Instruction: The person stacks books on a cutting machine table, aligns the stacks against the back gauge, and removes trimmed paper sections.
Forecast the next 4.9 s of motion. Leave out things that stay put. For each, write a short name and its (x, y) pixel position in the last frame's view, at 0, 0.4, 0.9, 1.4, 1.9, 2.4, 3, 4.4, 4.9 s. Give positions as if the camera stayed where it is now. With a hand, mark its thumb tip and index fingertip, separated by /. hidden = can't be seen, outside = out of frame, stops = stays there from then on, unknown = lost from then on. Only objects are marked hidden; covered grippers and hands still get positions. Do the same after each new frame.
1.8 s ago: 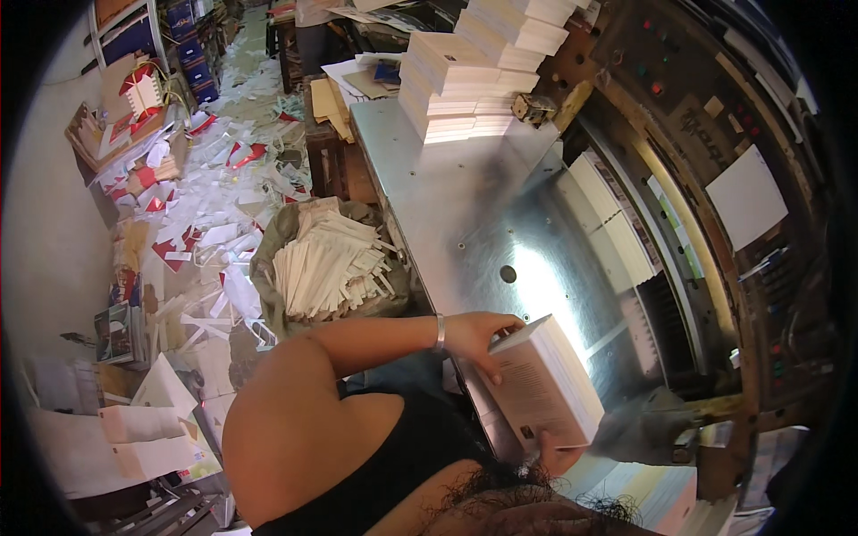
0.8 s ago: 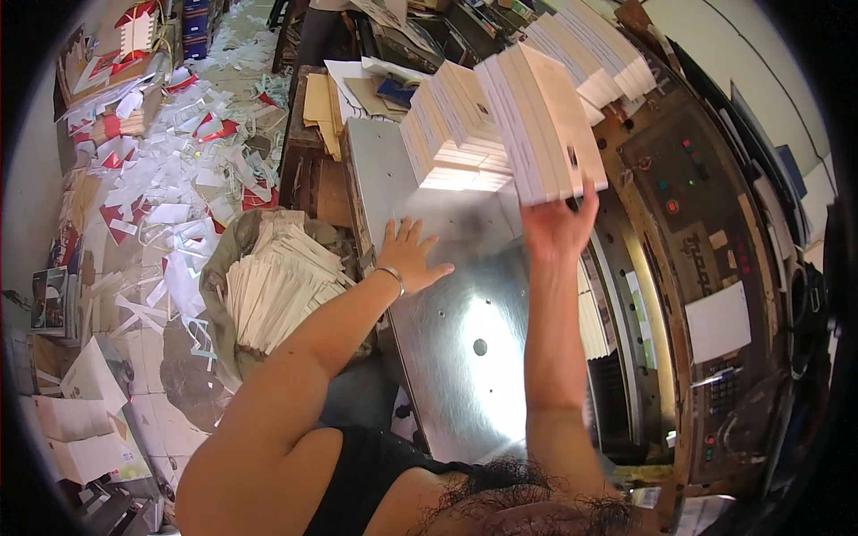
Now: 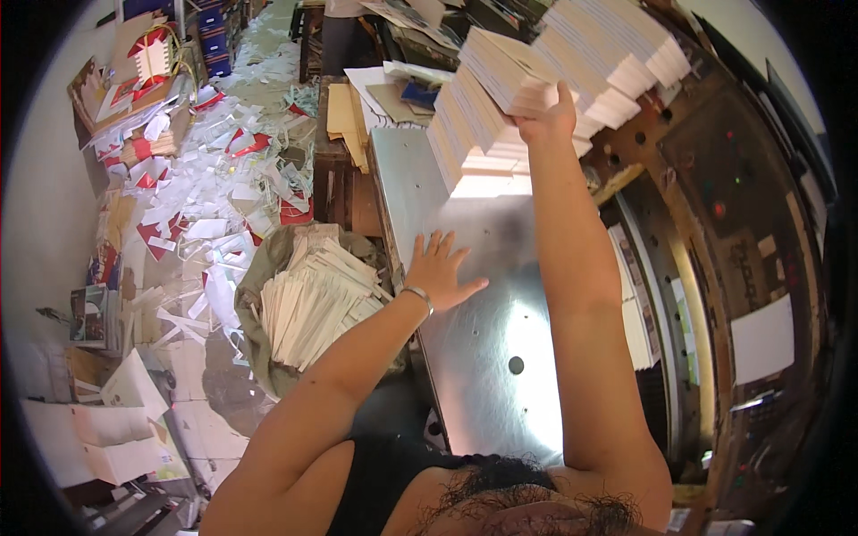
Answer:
stack of trimmed white paperback books: (509, 74) (523, 87) stops
stack of trimmed white paperback books: (638, 331) (638, 331) (638, 331) (621, 326) (630, 376) (567, 454) (586, 456) (561, 440) (462, 429)
right hand: (557, 76)/(540, 79) (612, 283)/(602, 277) (646, 343)/(638, 357) (643, 337)/(634, 338) (637, 401)/(630, 400) (597, 477)/(590, 463) (600, 440)/(629, 426) (583, 454)/(578, 442) (506, 431)/(508, 395)

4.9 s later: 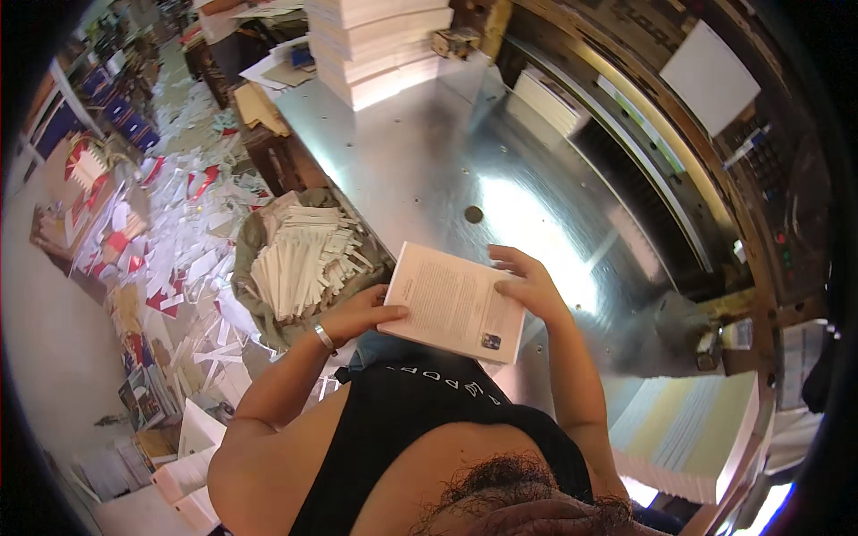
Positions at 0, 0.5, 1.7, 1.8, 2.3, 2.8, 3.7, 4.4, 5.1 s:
stack of trimmed white paperback books: (453, 301) (514, 310) (532, 323) (526, 321) (513, 154) outside outside stops
stack of trimmed white paperback books: (550, 102) (550, 102) (550, 102) (550, 102) hidden hidden hidden (559, 118) (578, 178)
left hand: (403, 298)/(403, 290) (457, 329)/(475, 257) (489, 312)/(491, 272) (488, 299)/(481, 273) (428, 169)/(405, 152) unknown
right hand: (499, 289)/(488, 254) (577, 344)/(590, 302) (562, 368)/(595, 334) (569, 371)/(583, 331) (588, 204)/(562, 174) outside outside (577, 118)/(578, 131) (606, 191)/(609, 200)

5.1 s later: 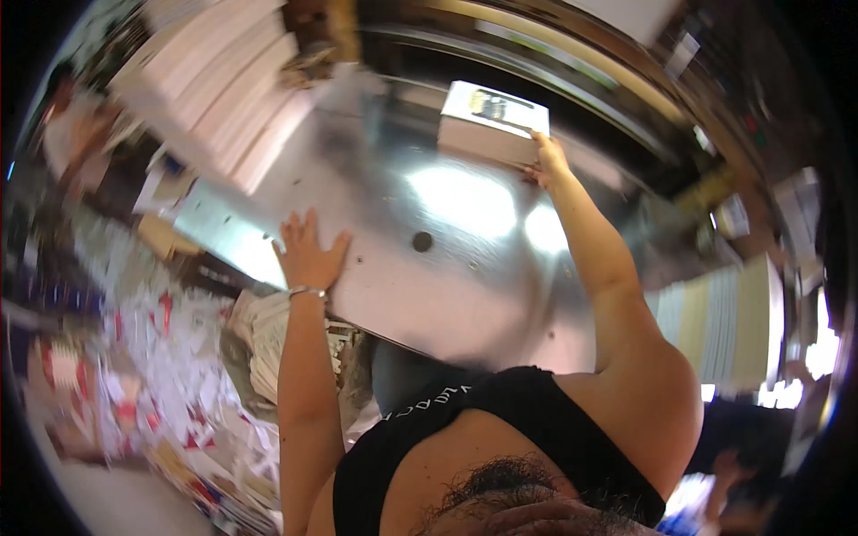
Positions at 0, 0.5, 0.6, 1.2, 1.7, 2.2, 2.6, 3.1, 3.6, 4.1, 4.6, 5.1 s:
stack of trimmed white paperback books: (493, 123) (548, 267) (542, 266) (593, 268) (614, 273) (555, 280) (439, 333) (470, 316) (512, 300) (506, 301) (508, 303) (262, 26)
left hand: (346, 233)/(308, 207) (446, 291)/(444, 252) (498, 322)/(497, 278) (568, 390)/(574, 318) (562, 387)/(574, 321) (383, 336)/(380, 321) (372, 355)/(359, 330) (424, 374)/(395, 299) (463, 334)/(462, 289) (464, 336)/(456, 271) (455, 300)/(446, 281) (366, 230)/(337, 217)
right hand: (530, 126)/(536, 132) (610, 244)/(619, 223) (604, 241)/(611, 218) (588, 315)/(609, 270) (678, 270)/(687, 239) (605, 286)/(592, 267) (475, 298)/(444, 261) (541, 326)/(530, 287) (545, 347)/(557, 309) (547, 343)/(581, 288) (573, 336)/(559, 293) outside/(330, 10)

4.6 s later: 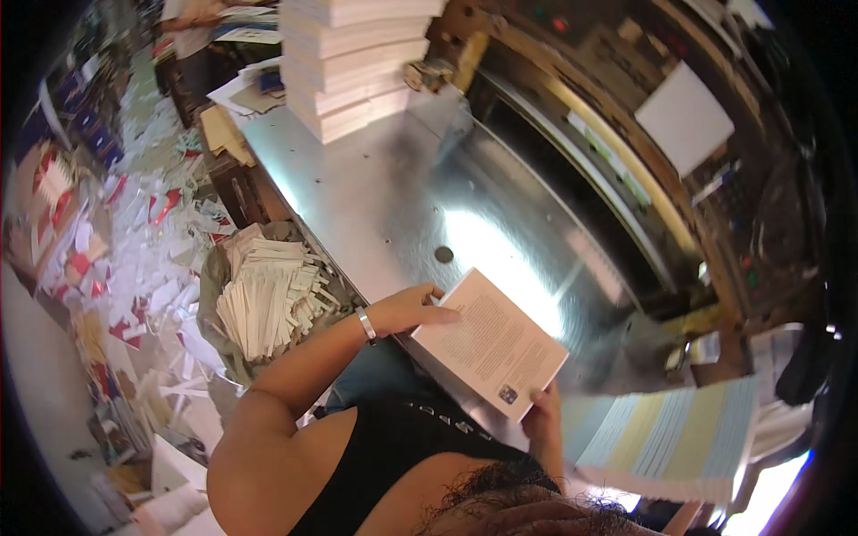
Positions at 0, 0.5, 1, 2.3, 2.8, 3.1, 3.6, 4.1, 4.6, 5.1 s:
stack of trimmed white paperback books: (488, 344) (319, 10) outside (454, 6) stops
stack of untrimmed white paperback books: (731, 440) (731, 440) (731, 440) (731, 440) (731, 440) (731, 440) (738, 442) (744, 394) (565, 350) (519, 362)
left hand: (453, 313)/(448, 298) (408, 222)/(387, 201) (415, 234)/(394, 213) (384, 233)/(375, 210) (493, 273)/(502, 240) (613, 381)/(645, 345) (750, 405)/(733, 413) (685, 381)/(737, 301) (503, 354)/(571, 296) (454, 359)/(487, 298)
right hand: (536, 389)/(534, 356) (542, 55)/(496, 46) outside (585, 414)/(600, 409) (681, 469)/(715, 511) (677, 463)/(717, 508) (683, 463)/(709, 507) (635, 498)/(654, 450) (587, 402)/(572, 361) (527, 418)/(565, 373)

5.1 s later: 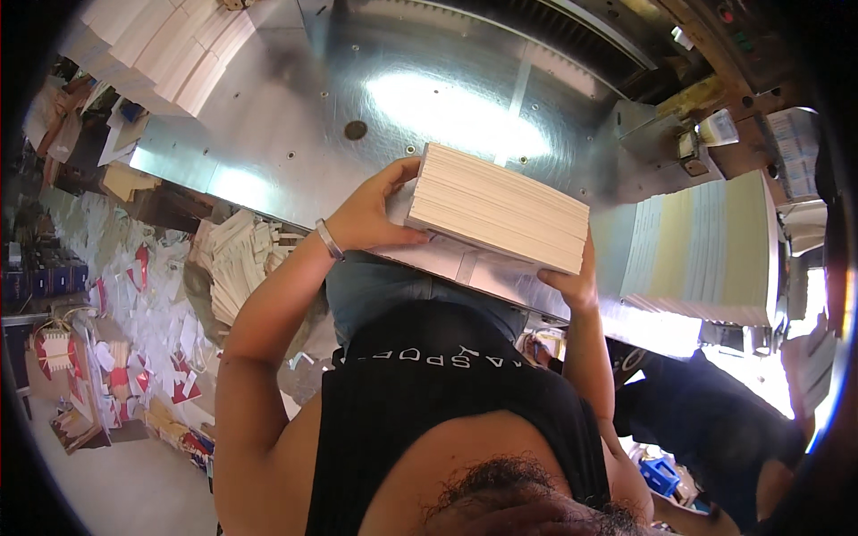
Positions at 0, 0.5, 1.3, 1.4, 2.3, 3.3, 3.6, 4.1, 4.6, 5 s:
stack of untrimmed white paperback books: (496, 212) (487, 207) (500, 192) (497, 188) (540, 221) outside outside outside outside outside
left hand: (423, 240)/(428, 156) (425, 243)/(429, 170) (436, 235)/(437, 147) (435, 234)/(433, 148) (515, 177)/(505, 131) outside/(366, 5) outside outside outside (623, 65)/(591, 4)
right hand: (540, 270)/(563, 202) (514, 246)/(516, 161) (523, 247)/(565, 170) (545, 243)/(587, 143) (597, 266)/(596, 239) outside outside (456, 148)/(473, 100) (427, 131)/(440, 81) (514, 196)/(546, 155)

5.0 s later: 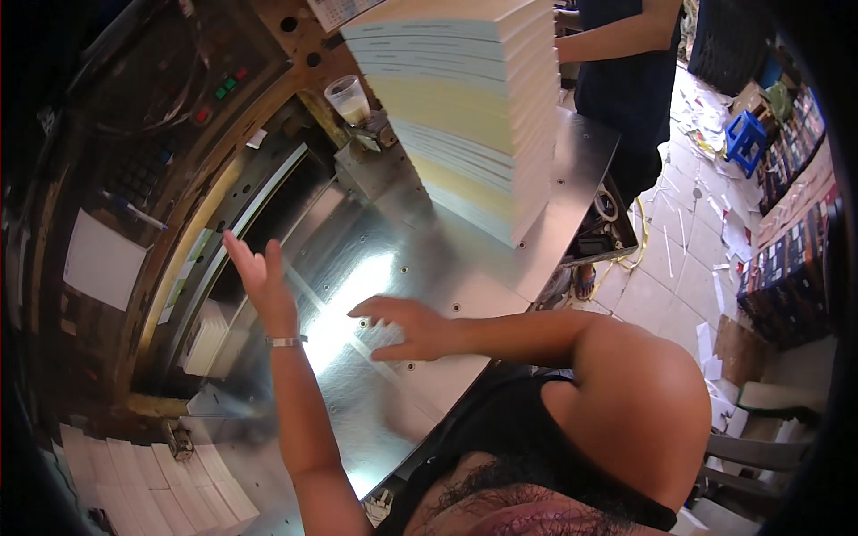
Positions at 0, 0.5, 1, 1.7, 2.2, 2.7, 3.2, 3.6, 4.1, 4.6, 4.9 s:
stack of untrimmed white paperback books: (449, 47) (458, 57) (405, 72) (429, 221) (372, 350) (424, 345) (422, 352) (377, 367) (395, 360) (413, 337) (438, 330)
left hand: (269, 233)/(226, 231) (480, 114)/(367, 60) (394, 107)/(301, 53) (334, 281)/(303, 239) (391, 402)/(307, 362) (435, 392)/(355, 355) (430, 399)/(354, 358) (376, 421)/(253, 378) (410, 417)/(360, 381) (382, 365)/(339, 340) (400, 334)/(375, 322)
right hand: (376, 359)/(351, 313) (509, 92)/(582, 13) (484, 126)/(563, 46) (481, 196)/(584, 72) (430, 349)/(356, 297) (450, 358)/(396, 331) (447, 356)/(399, 332) (440, 370)/(396, 309) (457, 354)/(411, 293) (458, 323)/(436, 269) (476, 306)/(470, 287)

